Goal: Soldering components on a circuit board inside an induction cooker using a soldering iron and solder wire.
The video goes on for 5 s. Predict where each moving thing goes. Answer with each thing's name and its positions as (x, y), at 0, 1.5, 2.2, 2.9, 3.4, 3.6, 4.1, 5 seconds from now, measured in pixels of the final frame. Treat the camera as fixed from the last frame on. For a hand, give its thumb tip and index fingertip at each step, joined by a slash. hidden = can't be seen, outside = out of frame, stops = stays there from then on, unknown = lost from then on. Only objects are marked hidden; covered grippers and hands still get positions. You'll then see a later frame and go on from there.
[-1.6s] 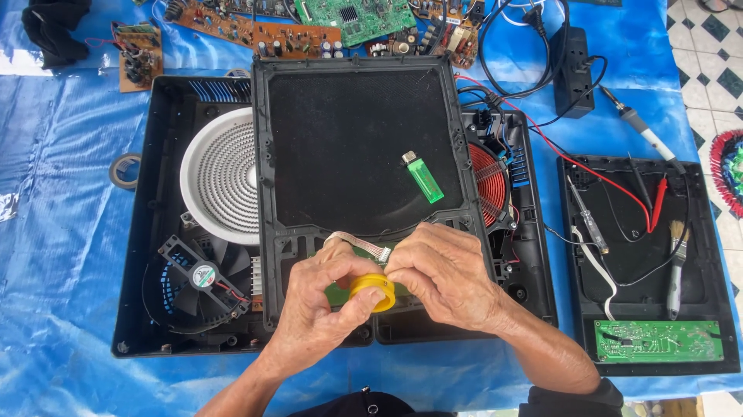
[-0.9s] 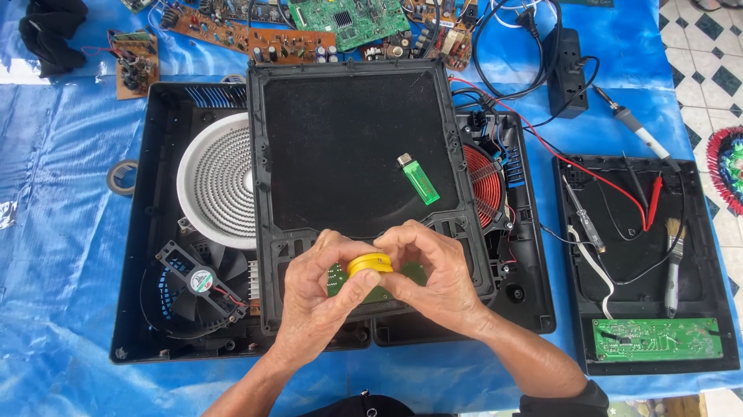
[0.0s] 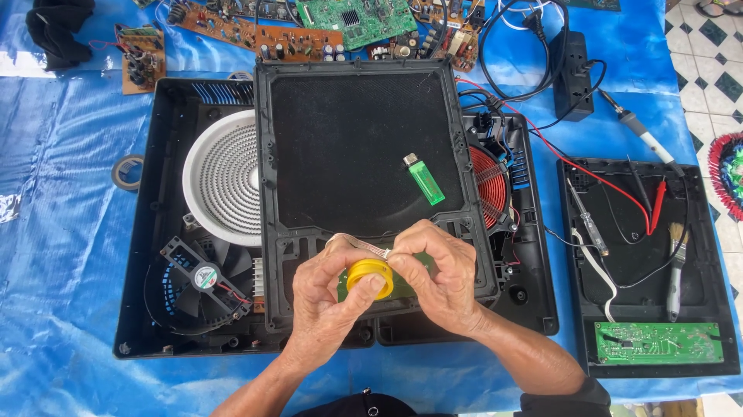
yellow solder wire spool: (370, 278) (334, 276) (348, 292) (348, 295) (355, 298) (355, 298) (352, 295) (361, 300)
left hand: (382, 277)/(386, 269) (351, 274)/(353, 268) (364, 291)/(369, 290) (366, 295)/(363, 295) (375, 300)/(368, 298) (375, 299)/(365, 297) (371, 296)/(367, 293) (362, 293)/(378, 295)
right hand: (391, 257)/(395, 258) (386, 259)/(387, 239) (373, 278)/(378, 276) (380, 290)/(376, 276) (380, 283)/(387, 291) (380, 280)/(386, 292) (379, 277)/(386, 285) (356, 312)/(358, 277)

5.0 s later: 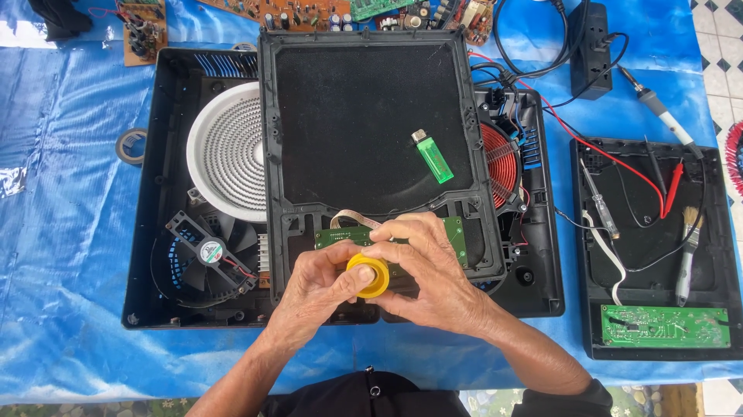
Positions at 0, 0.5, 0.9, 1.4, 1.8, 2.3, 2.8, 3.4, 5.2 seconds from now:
yellow solder wire spool: (367, 276) (363, 277) (360, 274) (358, 278) (357, 291) (352, 280) (354, 266) (337, 267) (316, 261)
white and gray soldering iron: (663, 114) (663, 114) (663, 114) (663, 114) (663, 114) (663, 114) (663, 114) (663, 114) (597, 241)
left hand: (368, 268)/(383, 272) (365, 274)/(380, 274) (371, 293)/(355, 233) (376, 304)/(365, 247) (368, 319)/(357, 255) (363, 308)/(347, 252) (368, 294)/(350, 234) (349, 295)/(331, 235) (337, 280)/(308, 238)
right hand: (361, 288)/(364, 253) (355, 294)/(361, 255) (362, 282)/(363, 252) (360, 286)/(360, 257) (363, 302)/(362, 267) (681, 216)/(690, 207) (728, 289)/(733, 279) (698, 240)/(708, 235) (696, 268)/(683, 243)

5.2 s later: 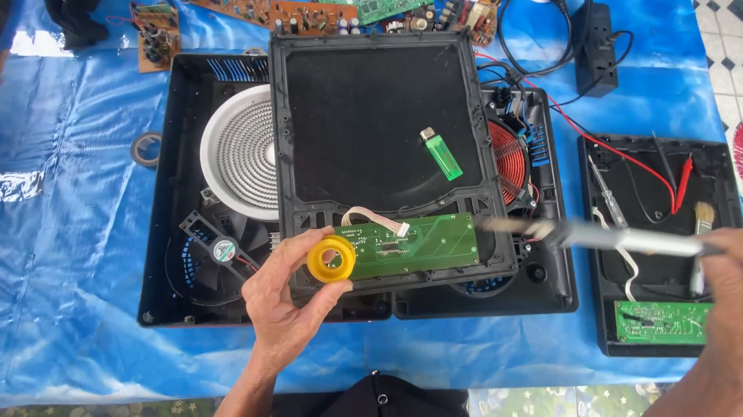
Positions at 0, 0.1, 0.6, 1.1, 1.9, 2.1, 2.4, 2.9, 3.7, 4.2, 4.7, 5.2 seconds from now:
yellow solder wire spool: (331, 258) (327, 262) (316, 272) (319, 265) (334, 251) (324, 247) (313, 243) (306, 251) (343, 249) (343, 247) (330, 243) (331, 241)
white and gray soldering iron: (609, 237) (560, 280) (457, 328) (445, 327) (443, 338) (448, 334) (480, 344) (569, 351) (504, 332) (569, 310) (466, 238) (461, 233)
left hand: (352, 277)/(323, 235) (348, 278)/(318, 238) (338, 291)/(303, 249) (339, 282)/(308, 243) (354, 268)/(328, 229) (344, 264)/(316, 226) (335, 260)/(305, 221) (327, 267)/(298, 230) (360, 265)/(337, 229) (356, 264)/(339, 225) (339, 259)/(328, 221) (340, 256)/(328, 217)
right hand: (711, 262)/(698, 238) (658, 280)/(646, 264) (523, 335)/(520, 322) (502, 331)/(502, 323) (448, 350)/(460, 320) (460, 345)/(464, 331) (484, 347)/(500, 340) (575, 359)/(589, 355) (495, 328)/(500, 318) (529, 309)/(528, 291) (427, 238)/(432, 226) (429, 228)/(434, 223)

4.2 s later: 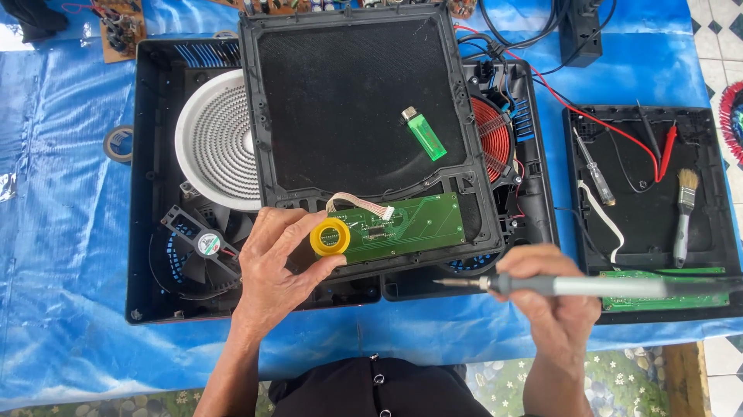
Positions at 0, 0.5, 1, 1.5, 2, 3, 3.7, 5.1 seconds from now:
yellow solder wire spool: (330, 236) (317, 233) (318, 230) (319, 228) (319, 228) (319, 227) (316, 227) (311, 227)
white and gray soldering iron: (555, 286) (452, 220) (448, 215) (446, 217) (443, 218) stops
left hand: (345, 252)/(324, 214) (328, 248)/(314, 211) (329, 244)/(314, 206) (328, 245)/(314, 206) (331, 243)/(316, 206) (330, 242)/(314, 204) (327, 242)/(313, 202) (323, 243)/(306, 202)
right hand: (517, 287)/(515, 269) (414, 222)/(419, 210) (416, 212)/(421, 206) (412, 214)/(418, 206) (408, 216)/(415, 208) (410, 216)/(416, 208) (408, 216)/(414, 209) (402, 218)/(409, 207)

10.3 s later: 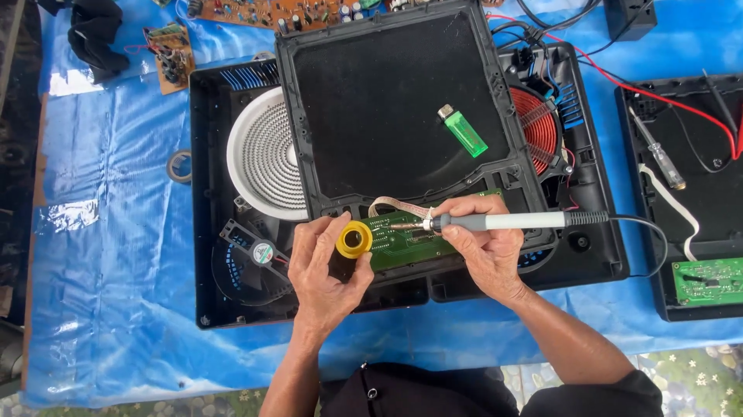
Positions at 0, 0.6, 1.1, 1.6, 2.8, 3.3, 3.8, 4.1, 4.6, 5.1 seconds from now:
yellow solder wire spool: (353, 239) (356, 240) (356, 238) (356, 237) hidden hidden (336, 244) (340, 245) (353, 244) (361, 248)

